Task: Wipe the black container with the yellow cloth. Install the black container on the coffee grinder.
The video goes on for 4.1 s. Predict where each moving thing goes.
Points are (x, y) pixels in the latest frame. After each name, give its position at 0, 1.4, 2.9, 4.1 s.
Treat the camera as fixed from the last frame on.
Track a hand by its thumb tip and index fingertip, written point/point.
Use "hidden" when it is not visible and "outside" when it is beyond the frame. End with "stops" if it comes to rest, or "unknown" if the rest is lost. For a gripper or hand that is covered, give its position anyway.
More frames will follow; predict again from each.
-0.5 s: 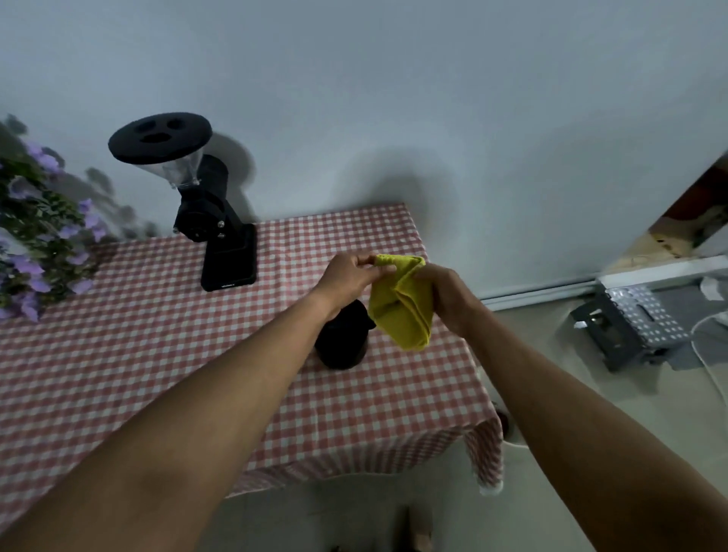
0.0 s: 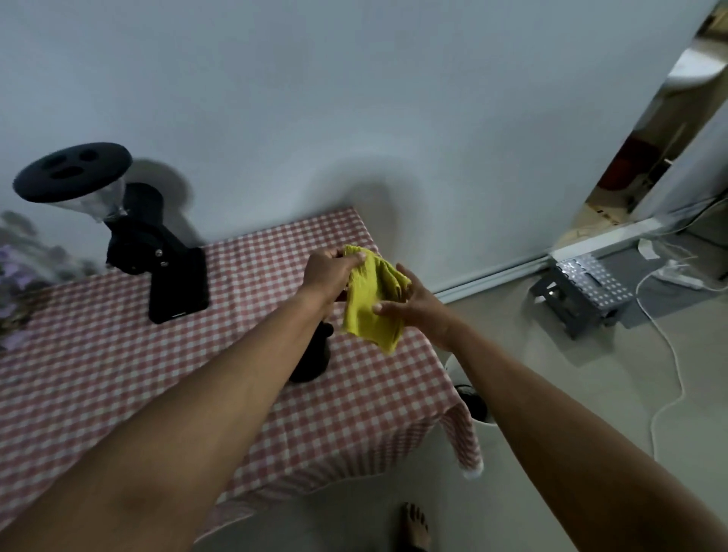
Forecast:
yellow cloth: (374, 298) (400, 376) (389, 378) (389, 378)
black container: (311, 355) (311, 355) (257, 341) (143, 327)
left hand: (366, 256)/(364, 259) (357, 358)/(353, 345) (227, 344)/(225, 339) (127, 328)/(127, 322)
right hand: (375, 309)/(386, 269) (420, 349)/(420, 334) (283, 315)/(275, 312) (180, 303)/(183, 296)

